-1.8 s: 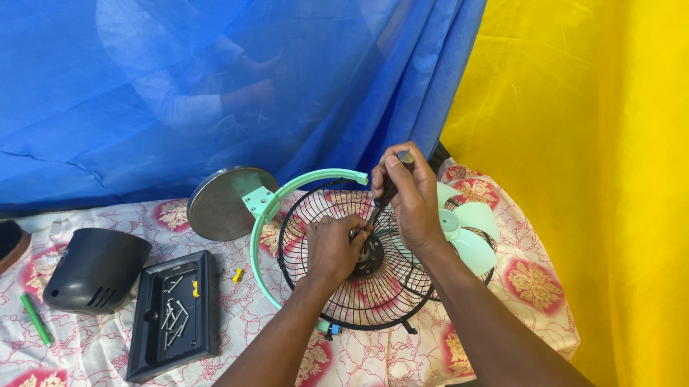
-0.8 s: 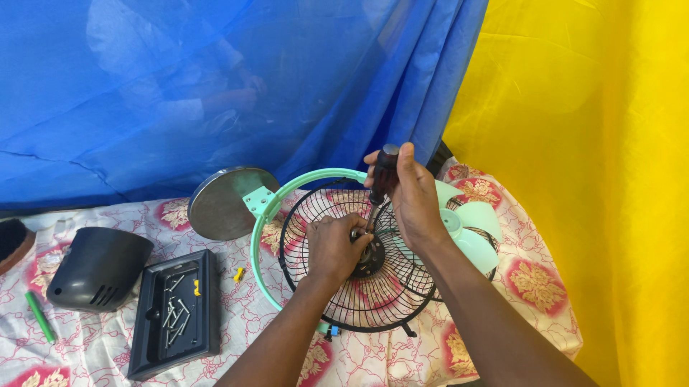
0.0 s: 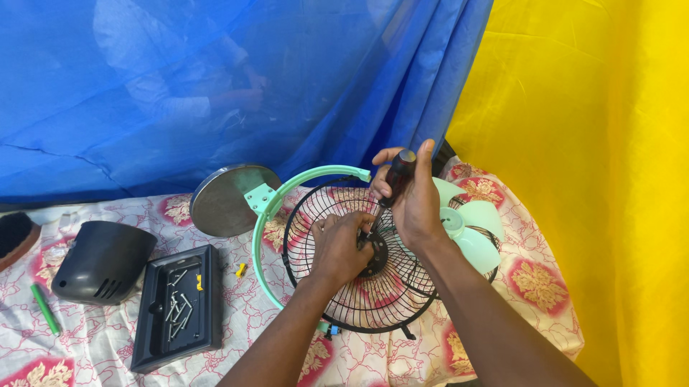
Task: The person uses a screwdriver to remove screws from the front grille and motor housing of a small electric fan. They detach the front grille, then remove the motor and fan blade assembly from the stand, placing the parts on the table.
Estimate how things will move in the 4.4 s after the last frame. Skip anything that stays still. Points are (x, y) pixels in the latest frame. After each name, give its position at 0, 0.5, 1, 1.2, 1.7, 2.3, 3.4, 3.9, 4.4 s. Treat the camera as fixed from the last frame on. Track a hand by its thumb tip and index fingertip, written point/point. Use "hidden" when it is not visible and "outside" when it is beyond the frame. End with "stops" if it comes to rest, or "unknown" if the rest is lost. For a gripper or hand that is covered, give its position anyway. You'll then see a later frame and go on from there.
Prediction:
right hand: (434, 141)/(381, 163) (426, 141)/(374, 176) (418, 145)/(378, 167) (438, 145)/(382, 162) (448, 137)/(387, 168) (416, 147)/(386, 155) (411, 152)/(394, 154) (440, 147)/(416, 164) (446, 141)/(386, 164)

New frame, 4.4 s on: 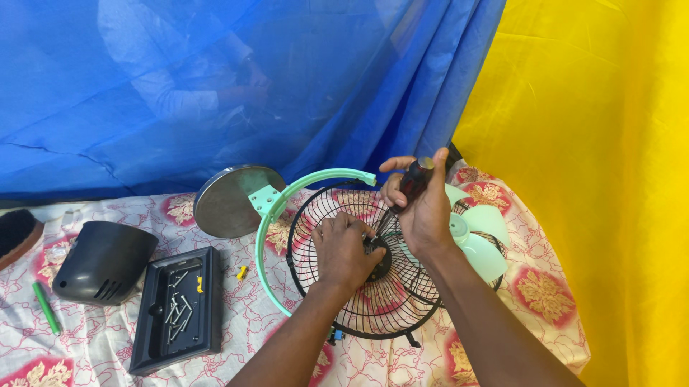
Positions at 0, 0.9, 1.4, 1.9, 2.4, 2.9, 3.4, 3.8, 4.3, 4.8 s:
screwdriver with black and red handle: (401, 201) (401, 213) (404, 206) (375, 187) (308, 209) (309, 209) (356, 203) (426, 222) (442, 227) (449, 221)
black wire fan grille with motor: (370, 260) (369, 258) (368, 261) (364, 255) (364, 255) (364, 255) (364, 255) (360, 251) (360, 247) (357, 241)
mint green fan stand with round metal base: (267, 200) (267, 200) (267, 200) (267, 200) (267, 200) (267, 200) (267, 200) (266, 194) (263, 192) (259, 188)
small blue plastic clip: (338, 334) (338, 334) (338, 334) (338, 334) (338, 334) (338, 334) (338, 334) (334, 330) (332, 322) (313, 307)
small silver screw: hidden hidden hidden (349, 223) (207, 231) hidden hidden hidden hidden hidden
left hand: (382, 255)/(371, 234) (381, 253)/(372, 238) (388, 240)/(374, 239) (355, 226)/(353, 218) (213, 238)/(208, 232) (173, 274)/(158, 266) (217, 227)/(222, 241) (277, 211)/(270, 223) (287, 214)/(283, 217) (278, 197)/(277, 211)
right hand: (448, 147)/(386, 169) (452, 162)/(393, 188) (458, 149)/(393, 177) (396, 138)/(357, 186) (305, 167)/(300, 206) (307, 170)/(303, 208) (364, 163)/(352, 204) (399, 228)/(431, 236) (418, 232)/(446, 228) (424, 219)/(444, 235)

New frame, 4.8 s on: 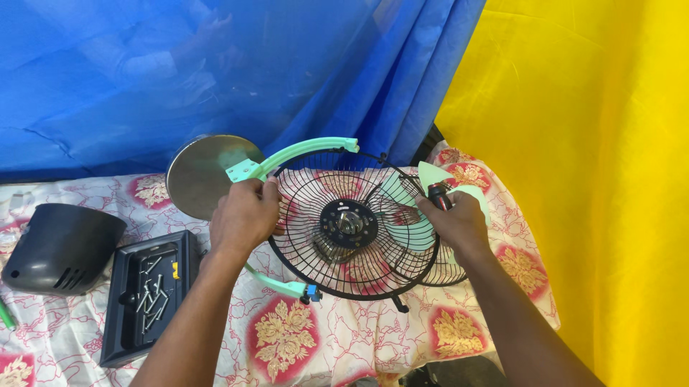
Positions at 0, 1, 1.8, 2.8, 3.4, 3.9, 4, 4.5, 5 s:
screwdriver with black and red handle: (442, 203) (443, 218) (427, 219) (401, 217) (409, 239) (401, 265) (400, 266) (395, 277) (391, 281)
black wire fan grille with motor: (350, 225) (352, 234) (338, 234) (342, 221) (342, 225) (341, 221) stops
small blue plastic clip: (311, 291) (319, 304) (295, 304) (314, 282) (313, 287) (311, 285) (312, 285) (309, 284) (306, 283)
left hand: (273, 179)/(270, 194) (285, 200)/(275, 201) (269, 248)/(266, 261) (276, 239)/(287, 252) (305, 269)/(310, 294) (304, 269)/(309, 283) (304, 270)/(309, 283) (299, 270)/(310, 283) (297, 271)/(304, 278)
right hand: (419, 201)/(437, 217) (412, 210)/(419, 219) (401, 209)/(406, 215) (407, 160)/(407, 180) (445, 224)/(428, 232) (414, 264)/(398, 262) (415, 266)/(397, 263) (415, 270)/(394, 268) (414, 275)/(390, 273)

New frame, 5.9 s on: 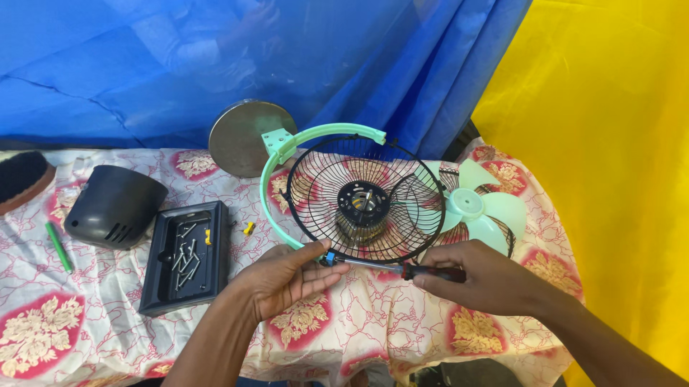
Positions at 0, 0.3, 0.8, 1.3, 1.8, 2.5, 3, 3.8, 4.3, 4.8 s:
screwdriver with black and red handle: (409, 271) (412, 267) (413, 263) (410, 260) (410, 259) (415, 237) (347, 246) (321, 208) (193, 237) (265, 198)
mint green fan stand with round metal base: (279, 143) (281, 142) (280, 142) (278, 140) (278, 141) (277, 141) (276, 139) (276, 142) (275, 142) (263, 143)
left hand: (325, 242)/(333, 252) (327, 239)/(327, 253) (326, 234)/(334, 254) (326, 235)/(336, 249) (327, 237)/(338, 251) (330, 242)/(334, 248) (325, 242)/(337, 250) (330, 247)/(338, 257) (335, 254)/(341, 250) (333, 255)/(342, 258)
right hand: (418, 285)/(425, 290) (418, 282)/(417, 268) (414, 285)/(422, 259) (411, 279)/(421, 255) (413, 279)/(418, 251) (423, 257)/(420, 233) (338, 262)/(352, 254) (318, 226)/(329, 224) (200, 248)/(206, 237) (258, 221)/(272, 207)

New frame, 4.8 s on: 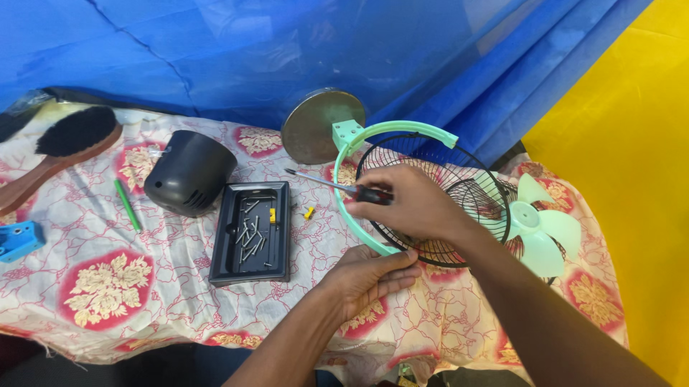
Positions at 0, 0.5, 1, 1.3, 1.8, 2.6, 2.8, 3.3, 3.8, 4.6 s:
screwdriver with black and red handle: (357, 191) (488, 246) (499, 263) (495, 266) (496, 278) (508, 267) (497, 266) (497, 264) (501, 250) (431, 255)
left hand: (409, 255)/(412, 258) (412, 244)/(421, 253) (416, 243)/(418, 247) (417, 242)/(421, 248) (418, 246)/(421, 252) (415, 246)/(422, 251) (415, 244)/(421, 251) (415, 246)/(419, 255) (414, 247)/(411, 254) (400, 244)/(402, 246)
right hand: (351, 213)/(360, 201) (480, 259)/(480, 255) (492, 274)/(498, 274) (490, 278)/(495, 278) (493, 282)/(505, 304) (511, 285)/(506, 258) (497, 285)/(503, 267) (492, 285)/(505, 265) (496, 269)/(502, 247) (424, 268)/(425, 250)

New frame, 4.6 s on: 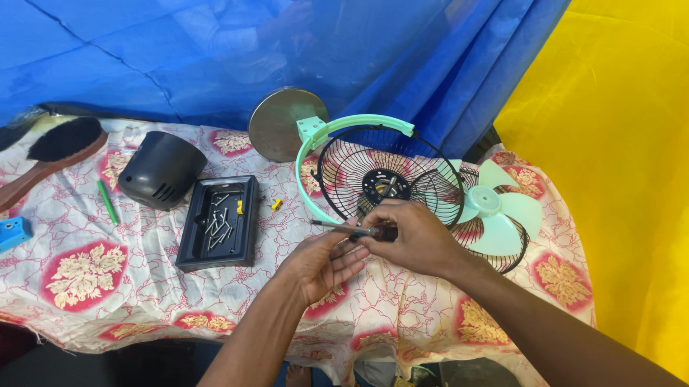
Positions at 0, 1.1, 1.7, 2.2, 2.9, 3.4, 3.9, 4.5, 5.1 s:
screwdriver with black and red handle: (372, 232) (401, 191) (403, 189) (393, 185) (260, 184) (239, 164) (231, 168) (283, 149) (373, 153)
small blue plastic clip: hidden (379, 200) (378, 196) (364, 196) hidden hidden hidden (251, 188) hidden
left hand: (350, 226)/(355, 229) (328, 220)/(284, 221) (372, 210)/(365, 210) (369, 213)/(361, 189) (250, 192)/(254, 209) (212, 168)/(210, 166) (178, 181)/(184, 182) (254, 191)/(250, 180) (270, 199)/(272, 195)
right hand: (365, 245)/(367, 228) (384, 211)/(383, 203) (384, 209)/(382, 199) (374, 202)/(370, 197) (248, 194)/(262, 199) (229, 174)/(249, 182) (221, 187)/(231, 184) (266, 159)/(268, 164) (352, 157)/(355, 171)

